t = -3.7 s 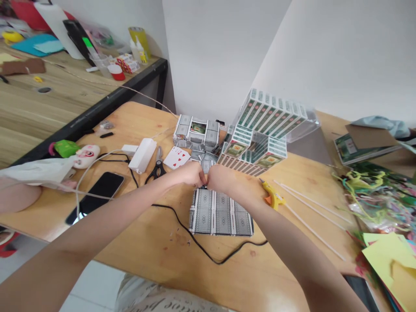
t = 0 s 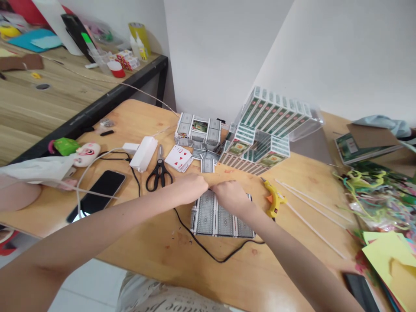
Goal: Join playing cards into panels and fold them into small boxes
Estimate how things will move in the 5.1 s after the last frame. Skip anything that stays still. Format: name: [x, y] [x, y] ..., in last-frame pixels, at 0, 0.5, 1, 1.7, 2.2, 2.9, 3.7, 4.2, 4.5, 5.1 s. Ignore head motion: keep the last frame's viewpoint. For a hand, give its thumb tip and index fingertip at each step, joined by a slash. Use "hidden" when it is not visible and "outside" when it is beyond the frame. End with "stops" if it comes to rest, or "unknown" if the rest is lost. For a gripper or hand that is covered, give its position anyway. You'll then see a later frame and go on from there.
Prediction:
box made of grey-backed playing cards: [223, 214] [224, 215] [223, 216] [221, 219] [220, 220] [222, 221] [227, 213] [235, 220] [234, 216] [211, 211]
left hand: [197, 188]/[200, 195] [201, 188]/[200, 193] [201, 189]/[200, 194] [198, 190]/[204, 192] [203, 204]/[203, 193] [208, 192]/[206, 193] [198, 208]/[206, 187] [198, 223]/[209, 197] [196, 219]/[208, 195] [202, 184]/[205, 184]
right hand: [218, 192]/[214, 195] [212, 188]/[212, 193] [212, 192]/[211, 196] [216, 195]/[208, 194] [214, 203]/[208, 198] [249, 200]/[249, 202] [249, 213]/[261, 190] [258, 246]/[287, 216] [257, 238]/[282, 201] [240, 200]/[241, 191]

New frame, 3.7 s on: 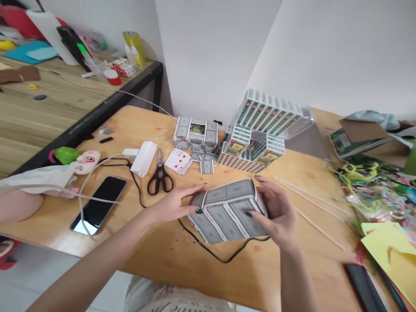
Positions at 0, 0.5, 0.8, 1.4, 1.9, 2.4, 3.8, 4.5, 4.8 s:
box made of grey-backed playing cards: [228, 211] [236, 217] [235, 213] [213, 211] [212, 208] [211, 208] [215, 207] [219, 193] [218, 195]
red hearts playing card: [177, 160] [177, 160] [177, 160] [177, 160] [180, 157] [178, 157] [253, 187] [246, 179] [239, 181]
left hand: [199, 208]/[207, 188] [200, 223]/[209, 196] [198, 219]/[208, 195] [202, 185]/[205, 184] [184, 167]/[183, 158] [178, 165]/[182, 167] [204, 187]/[202, 179] [200, 203]/[205, 182] [199, 204]/[205, 189]
right hand: [249, 210]/[259, 187] [259, 240]/[283, 209] [258, 233]/[279, 196] [240, 198]/[241, 189] [236, 196]/[237, 190] [236, 196]/[239, 190] [258, 189]/[254, 187] [248, 179]/[249, 180] [242, 181]/[246, 189]

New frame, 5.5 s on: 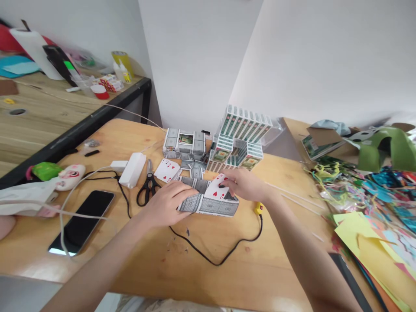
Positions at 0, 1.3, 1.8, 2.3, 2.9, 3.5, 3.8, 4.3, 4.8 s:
box made of grey-backed playing cards: [207, 198] [211, 194] [212, 190] [211, 190] [210, 191] [205, 203] stops
red hearts playing card: [218, 187] [213, 174] [215, 171] [217, 173] [214, 171] [209, 174] stops
left hand: [189, 207]/[196, 194] [197, 200]/[203, 185] [200, 198]/[207, 184] [202, 197]/[206, 189] [200, 197]/[205, 189] [199, 206]/[202, 188] [200, 206]/[202, 177] [202, 206]/[205, 180] [204, 203]/[205, 170]
right hand: [226, 183]/[223, 189] [214, 174]/[217, 170] [216, 173]/[219, 168] [217, 177]/[222, 173] [215, 183]/[214, 175] [212, 210]/[208, 186] [211, 207]/[208, 184] stops

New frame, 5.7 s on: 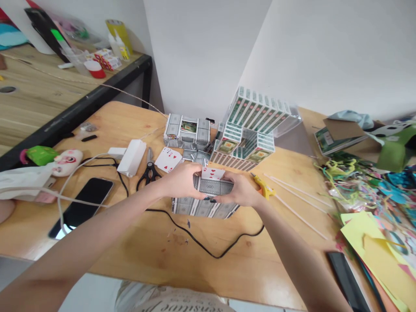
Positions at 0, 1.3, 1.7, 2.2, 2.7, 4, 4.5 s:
box made of grey-backed playing cards: [205, 198] [193, 207] [194, 205] [194, 202] [193, 203] [199, 197] [195, 210]
red hearts playing card: [213, 174] [205, 214] [202, 211] [201, 208] [199, 207] [200, 204] [202, 194]
left hand: [207, 197]/[207, 181] [207, 206]/[198, 203] [203, 197]/[198, 200] [200, 195]/[199, 200] [198, 201]/[194, 195] [208, 199]/[201, 192] [198, 209]/[204, 192]
right hand: [214, 200]/[215, 184] [211, 215]/[206, 200] [208, 219]/[205, 196] [208, 220]/[208, 200] [207, 219]/[207, 196] [208, 208]/[209, 189] [207, 203]/[209, 192]

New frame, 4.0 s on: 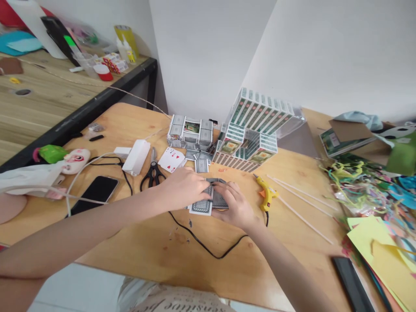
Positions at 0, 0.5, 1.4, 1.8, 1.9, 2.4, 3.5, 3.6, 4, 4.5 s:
box made of grey-backed playing cards: [202, 196] [197, 209] [202, 207] [201, 209] [201, 209] [201, 211] [197, 211] [198, 209] [203, 198] [203, 198]
red hearts playing card: [202, 203] [204, 194] [206, 185] [206, 186] [205, 186] [205, 186] [206, 187] [207, 185] [210, 179] [211, 179]
left hand: [210, 199]/[204, 191] [200, 208]/[206, 191] [207, 195]/[206, 189] [207, 195]/[207, 187] [207, 195]/[207, 187] [207, 198]/[208, 187] [215, 252]/[221, 213] [215, 246]/[221, 210] [222, 228]/[224, 196] [223, 228]/[224, 196]
right hand: [210, 208]/[211, 188] [209, 202]/[211, 191] [212, 186]/[208, 185] [211, 186]/[210, 189] [210, 187]/[208, 188] [211, 186]/[206, 190] [213, 187]/[207, 190] [213, 185]/[207, 189] [215, 177]/[210, 183] [213, 179]/[214, 184]

